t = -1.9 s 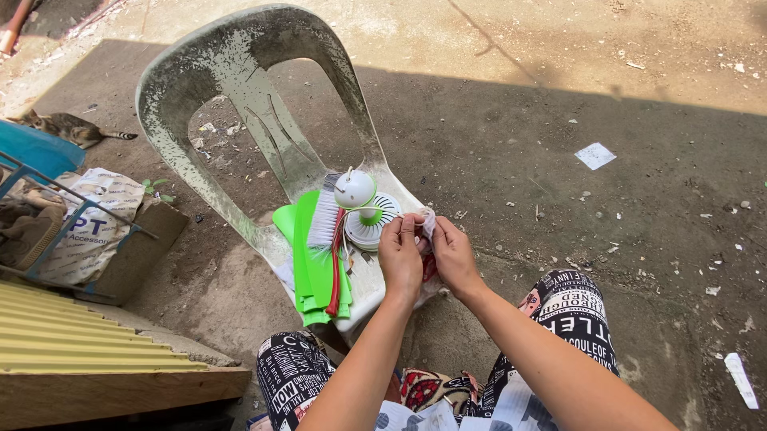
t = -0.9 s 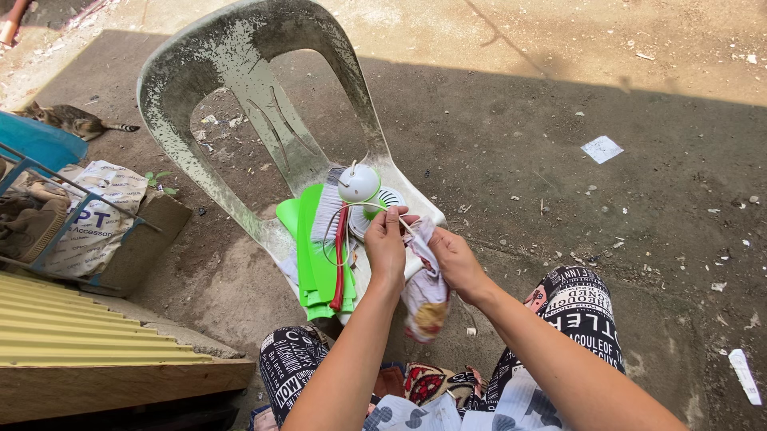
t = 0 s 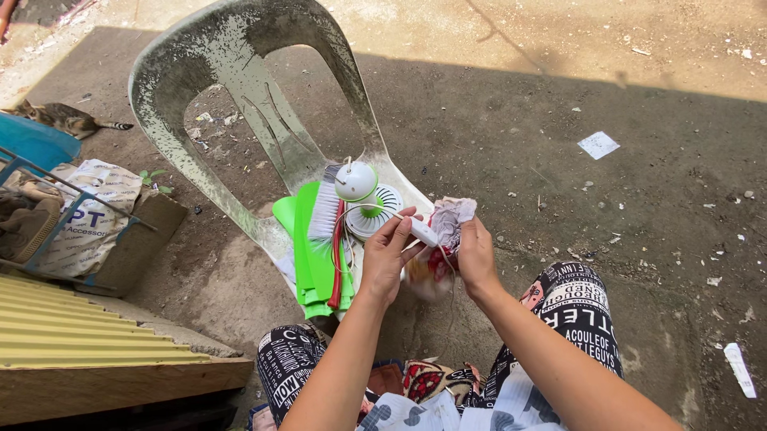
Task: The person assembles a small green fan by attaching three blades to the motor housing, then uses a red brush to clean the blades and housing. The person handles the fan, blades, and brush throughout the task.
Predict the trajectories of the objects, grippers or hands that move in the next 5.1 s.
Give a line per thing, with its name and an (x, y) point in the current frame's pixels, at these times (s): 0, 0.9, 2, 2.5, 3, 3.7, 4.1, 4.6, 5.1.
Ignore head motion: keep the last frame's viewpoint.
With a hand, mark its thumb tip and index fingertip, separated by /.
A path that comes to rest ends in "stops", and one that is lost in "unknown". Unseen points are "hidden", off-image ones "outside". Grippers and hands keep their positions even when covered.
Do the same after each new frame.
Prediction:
white floral cloth: (441, 239) (442, 281) (419, 287) (434, 303) (428, 283) (415, 294) (420, 312) (419, 261) (447, 255)
white power cord with switch and plug: (401, 220) (374, 232) (390, 230) (359, 236) (372, 236) (367, 242) (351, 271) (348, 290) (346, 294)
left hand: (407, 223)/(415, 214) (348, 230)/(353, 222) (408, 241)/(421, 241) (321, 213)/(333, 209) (388, 240)/(407, 241) (356, 237)/(368, 236) (391, 266)/(401, 258) (379, 283)/(387, 274) (390, 286)/(391, 273)
right hand: (467, 214)/(446, 212) (423, 265)/(420, 251) (424, 250)/(411, 266) (428, 268)/(423, 286) (431, 274)/(428, 268) (410, 272)/(405, 249) (420, 252)/(420, 269) (427, 263)/(409, 270) (465, 230)/(441, 232)

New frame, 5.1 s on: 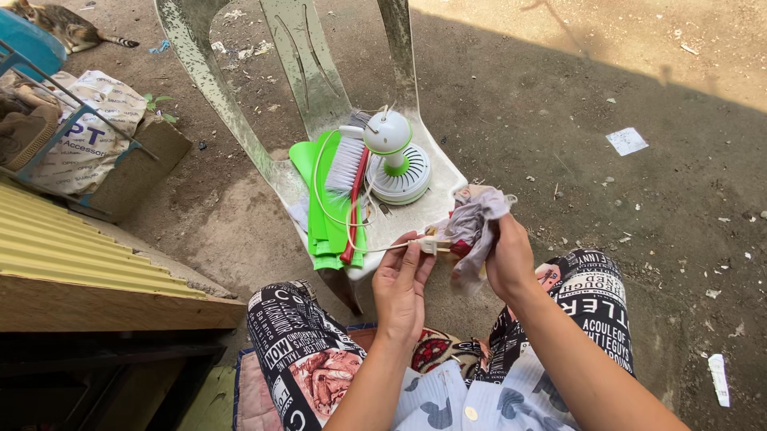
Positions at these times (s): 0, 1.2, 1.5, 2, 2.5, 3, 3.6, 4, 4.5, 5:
white floral cloth: (475, 227) (450, 273) (452, 282) (454, 287) (466, 267) (448, 269) (432, 313) (455, 298) (501, 235) (495, 177)
white power cord with switch and plug: (366, 250) (378, 252) (381, 247) (382, 259) (379, 245) (382, 250) (356, 218) (376, 216) (377, 172) (368, 177)
left hand: (413, 249)/(415, 236) (414, 256)/(422, 249) (421, 258)/(430, 254) (417, 264)/(426, 262) (411, 258)/(416, 249) (423, 259)/(428, 247) (408, 244)/(417, 240) (311, 201)/(327, 205) (207, 180)/(236, 180) (319, 159)/(325, 147)
right hand: (500, 203)/(472, 202) (448, 261)/(447, 256) (449, 264)/(448, 262) (451, 267)/(440, 262) (462, 249)/(451, 241) (453, 236)/(437, 233) (427, 256)/(416, 269) (473, 234)/(462, 257) (554, 190)/(545, 195) (465, 141)/(465, 141)

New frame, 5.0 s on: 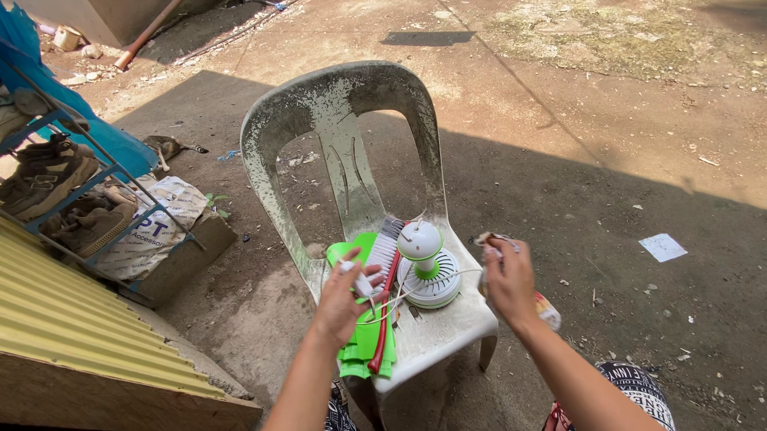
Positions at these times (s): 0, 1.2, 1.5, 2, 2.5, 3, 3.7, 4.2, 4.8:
white floral cloth: (521, 287) (381, 220) (392, 210) (425, 218) (455, 270) (472, 293) (471, 239) (446, 300) (438, 299)
white power cord with switch and plug: (401, 293) (352, 284) (352, 284) (352, 284) (352, 284) (396, 311) (361, 296) (374, 301) (374, 301)
left hand: (353, 265)/(359, 252) (436, 259)/(402, 249) (428, 260)/(396, 249) (434, 258)/(399, 250) (436, 257)/(398, 249) (383, 268)/(347, 273) (390, 310)/(366, 300) (363, 306)/(357, 297) (335, 322)/(324, 316)
right hand: (490, 251)/(490, 250) (393, 244)/(400, 227) (399, 228)/(408, 220) (439, 231)/(441, 225) (456, 291)/(448, 269) (470, 273)/(470, 271) (490, 228)/(506, 222) (424, 344)/(414, 316) (410, 327)/(408, 302)

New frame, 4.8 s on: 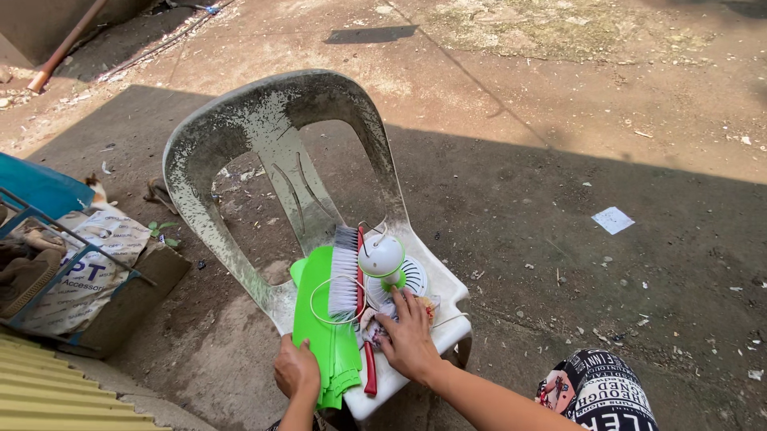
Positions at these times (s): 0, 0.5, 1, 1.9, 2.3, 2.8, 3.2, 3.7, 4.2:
white floral cloth: (398, 318) (407, 338) (407, 338) (407, 338) (407, 338) (407, 338) (396, 346) (372, 336) (380, 276)
red brush with white bristles: (351, 287) (356, 286) (350, 312) (284, 321) (342, 292) (335, 321) (384, 283) stops
green fan blade: (321, 323) (284, 301) (310, 312) (318, 345) (337, 353) (276, 340) (319, 336) (389, 351) (396, 289)
left hand: (306, 343)/(294, 338) (280, 322)/(269, 321) (298, 320)/(320, 314) (281, 318)/(329, 318) (306, 338)/(348, 343) (258, 328)/(301, 321) (287, 326)/(337, 317) (373, 336)/(385, 322) (351, 308)/(353, 295)
right hand: (382, 339)/(376, 313) (367, 355)/(375, 337) (374, 326)/(358, 339) (379, 344)/(359, 356) (394, 312)/(386, 293) (363, 340)/(366, 318) (417, 334)/(410, 321) (383, 332)/(406, 302) (355, 296)/(354, 283)

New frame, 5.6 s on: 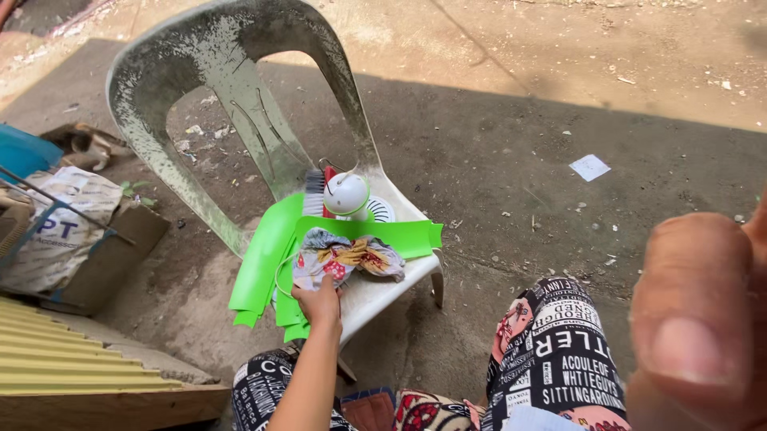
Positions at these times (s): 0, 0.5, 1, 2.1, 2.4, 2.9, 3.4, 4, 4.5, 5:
white floral cloth: (345, 257) (343, 265) (348, 239) (295, 230) stops
white and green fan motor housing: (356, 204) (356, 204) (356, 204) (356, 204) (356, 204) (364, 199) (386, 181) (391, 184) (371, 183) (388, 189)
green fan blade: (374, 237) (374, 237) (374, 237) (430, 248) (420, 263) (480, 219) (523, 220) (515, 223) (522, 220) (498, 194)
left hand: (333, 272)/(302, 275) (334, 284)/(298, 287) (356, 259)/(315, 249) (413, 273)/(392, 242) (453, 282)/(405, 245) (368, 215)/(328, 208) (384, 188)/(360, 198) (391, 200)/(366, 195) (366, 198)/(367, 199) (384, 208)/(359, 205)

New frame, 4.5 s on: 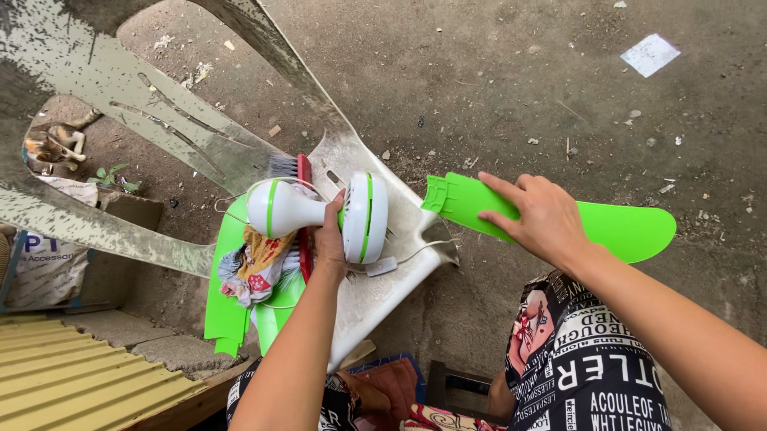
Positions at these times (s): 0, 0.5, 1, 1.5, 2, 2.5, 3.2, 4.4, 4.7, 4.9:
white and green fan motor housing: (321, 213) (355, 203) (358, 196) (358, 195) (357, 195) (354, 191) (353, 193) (344, 204) (352, 198) (349, 192)
green fan blade: (551, 219) (512, 186) (531, 211) (539, 198) (536, 179) (515, 209) (514, 222) (523, 201) (543, 230) (550, 226)
left hand: (339, 199)/(346, 190) (371, 196)/(341, 192) (379, 189)/(348, 191) (378, 191)/(350, 183) (378, 192)/(350, 184) (378, 194)/(348, 185) (377, 196)/(348, 187) (387, 199)/(357, 192) (401, 197)/(377, 188) (401, 196)/(379, 188)
right hand: (483, 218)/(482, 174) (517, 197)/(530, 175) (450, 200)/(465, 187) (442, 199)/(459, 183) (436, 197)/(458, 185) (424, 199)/(444, 196) (420, 203)/(437, 204) (445, 211)/(468, 190) (451, 210)/(460, 215) (452, 205)/(460, 211)

